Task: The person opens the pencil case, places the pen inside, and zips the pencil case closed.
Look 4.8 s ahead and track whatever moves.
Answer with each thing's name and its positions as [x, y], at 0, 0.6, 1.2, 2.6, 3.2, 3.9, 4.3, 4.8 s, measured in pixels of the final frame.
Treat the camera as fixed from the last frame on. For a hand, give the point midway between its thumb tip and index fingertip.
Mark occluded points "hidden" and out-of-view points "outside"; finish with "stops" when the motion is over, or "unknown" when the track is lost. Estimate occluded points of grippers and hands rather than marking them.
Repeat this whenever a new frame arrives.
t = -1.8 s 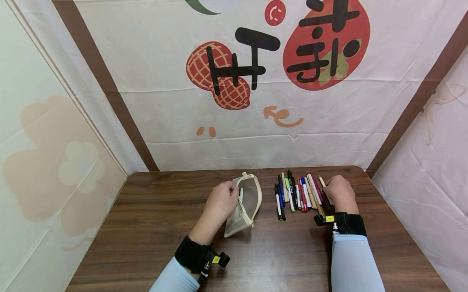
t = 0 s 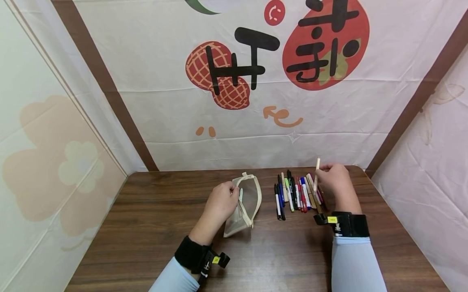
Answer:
slim cream pen: [317, 175] [297, 174] [272, 178] hidden hidden hidden hidden hidden
right hand: [308, 170] [287, 168] [264, 173] [261, 180] [283, 175] [303, 177] [308, 182] [308, 187]

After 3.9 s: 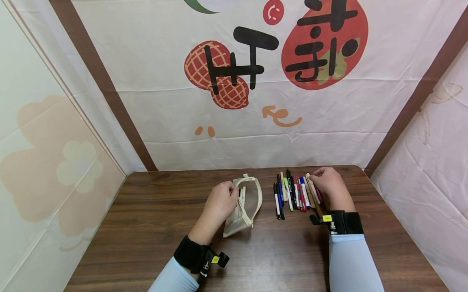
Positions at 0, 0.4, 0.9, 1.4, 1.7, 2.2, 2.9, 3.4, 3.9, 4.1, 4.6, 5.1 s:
dark brown pen: [319, 189] [319, 189] [319, 189] [319, 189] [319, 189] [320, 189] [319, 188] [309, 184] [285, 182] [274, 184] [254, 196] [245, 197]
right hand: [302, 177] [307, 182] [308, 187] [309, 189] [309, 190] [309, 188] [309, 187] [300, 175] [278, 173] [267, 175] [247, 186] [234, 196]

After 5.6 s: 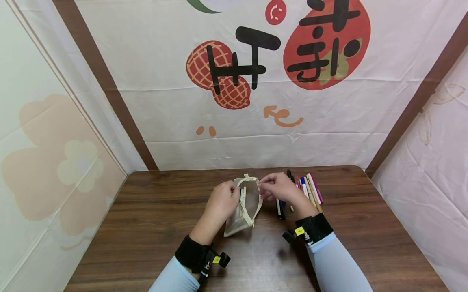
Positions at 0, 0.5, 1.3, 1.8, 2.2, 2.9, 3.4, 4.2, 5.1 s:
magenta pen: [317, 188] [317, 188] [317, 188] [317, 188] [320, 189] [320, 189] [321, 188] [311, 176] [278, 176]
right hand: [250, 185] [275, 174] [304, 178] [306, 184] [305, 186] [307, 189] [309, 188] [298, 173] [267, 174]

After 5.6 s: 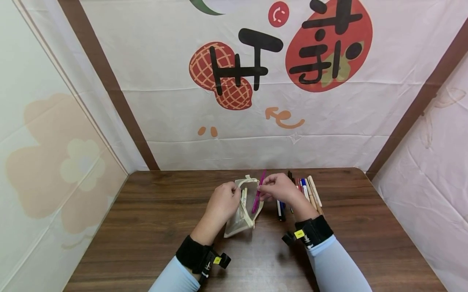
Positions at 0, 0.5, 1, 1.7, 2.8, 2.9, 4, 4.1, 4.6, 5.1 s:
magenta pen: [259, 191] [252, 197] [247, 204] hidden hidden hidden hidden hidden hidden hidden
right hand: [249, 188] [240, 199] [236, 199] [259, 181] [301, 178] [302, 179] [303, 189] [303, 189] [305, 188] [302, 182]

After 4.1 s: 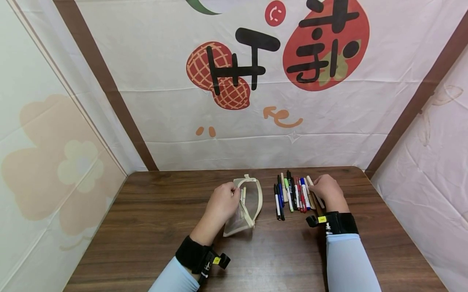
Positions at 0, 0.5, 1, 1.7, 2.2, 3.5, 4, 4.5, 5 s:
thick pale peach pen: [314, 191] [316, 191] [311, 187] [289, 179] [276, 178] [247, 197] [244, 200] hidden hidden
right hand: [302, 188] [304, 188] [300, 181] [281, 171] [270, 173] [237, 200] [235, 198] [250, 186] [271, 176]

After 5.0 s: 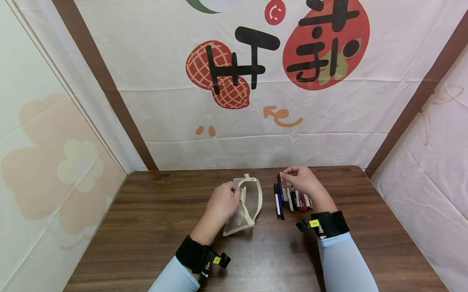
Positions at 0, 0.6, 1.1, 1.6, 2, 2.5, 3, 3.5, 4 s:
tan wooden pen: [316, 203] [316, 203] [316, 203] [316, 203] [317, 204] [318, 202] [318, 200] [317, 196] [312, 186]
right hand: [271, 175] [292, 178] [299, 185] [300, 188] [303, 190] [306, 192] [307, 193] [308, 188] [303, 174]

